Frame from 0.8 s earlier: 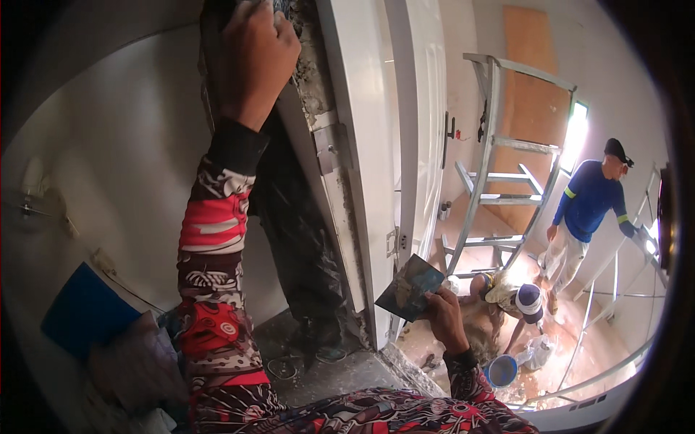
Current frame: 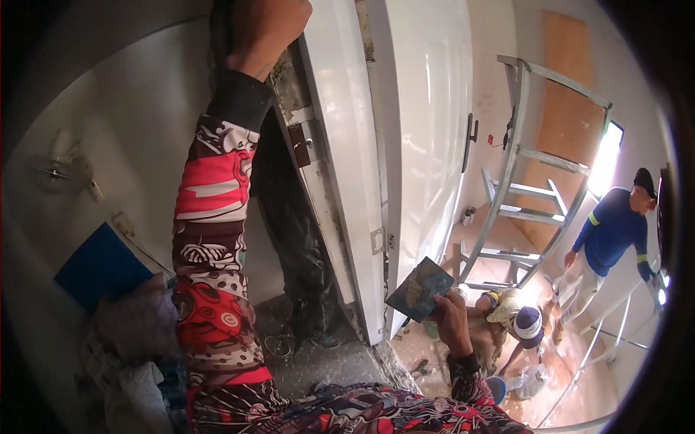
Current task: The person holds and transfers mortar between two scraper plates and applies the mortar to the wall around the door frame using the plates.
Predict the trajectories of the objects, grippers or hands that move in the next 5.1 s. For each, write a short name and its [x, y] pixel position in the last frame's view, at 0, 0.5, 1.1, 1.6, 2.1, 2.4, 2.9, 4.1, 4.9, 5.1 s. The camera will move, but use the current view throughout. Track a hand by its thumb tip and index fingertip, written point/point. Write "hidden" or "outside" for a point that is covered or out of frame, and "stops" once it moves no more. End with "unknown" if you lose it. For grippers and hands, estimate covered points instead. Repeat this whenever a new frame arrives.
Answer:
grey metal scraper plate: [419, 289] [419, 290] [446, 295] [444, 312] [444, 343] [429, 339] [439, 343] [374, 384] [383, 389] [361, 379]
blue metal scraper plate: hidden hidden [386, 267] [419, 304] [415, 316] [398, 325] [395, 316] [383, 360] [380, 372] [371, 357]
white plug with power cord: [125, 226] [125, 226] [125, 226] [125, 226] [125, 226] [125, 226] [125, 226] [125, 226] [131, 230] [185, 267]
left hand: outside outside [373, 263]/[376, 260] [410, 309]/[405, 315] [402, 321]/[401, 316] [386, 335]/[386, 328] [389, 323]/[388, 325] [154, 236]/[151, 230] [128, 238]/[129, 240] [197, 288]/[200, 287]
right hand: [438, 296]/[429, 290] [438, 298]/[428, 291] [455, 309]/[450, 307] [447, 328]/[449, 332] [456, 349]/[451, 352] [439, 351]/[441, 347] [446, 359]/[439, 351] [360, 396]/[371, 397] [366, 400]/[376, 399] [360, 391]/[360, 388]

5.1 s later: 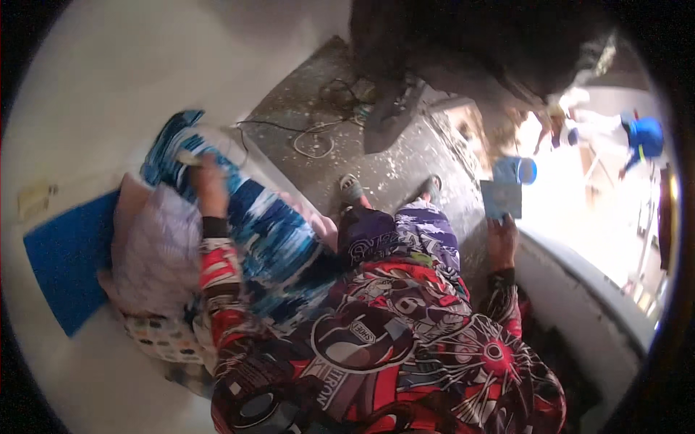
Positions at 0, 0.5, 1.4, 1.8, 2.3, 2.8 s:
grey metal scraper plate: [501, 200] [475, 194] [480, 187] [486, 185] [483, 207] [501, 277]
blue metal scraper plate: [506, 171] [485, 178] [490, 172] [494, 169] [492, 190] [512, 263]
white plug with power cord: [189, 158] [387, 161] [353, 97] [365, 108] [439, 136] [611, 168]
teal power tool: [362, 112] [362, 112] [350, 99] [363, 108] [437, 152] [621, 193]
left hand: [215, 162]/[217, 157] [380, 164]/[381, 161] [350, 103]/[343, 91] [360, 114]/[356, 106] [428, 146]/[430, 136] [604, 178]/[604, 173]
right hand: [507, 215]/[502, 210] [476, 208]/[475, 206] [482, 201]/[483, 197] [486, 199]/[486, 198] [482, 219]/[483, 221] [497, 289]/[498, 288]

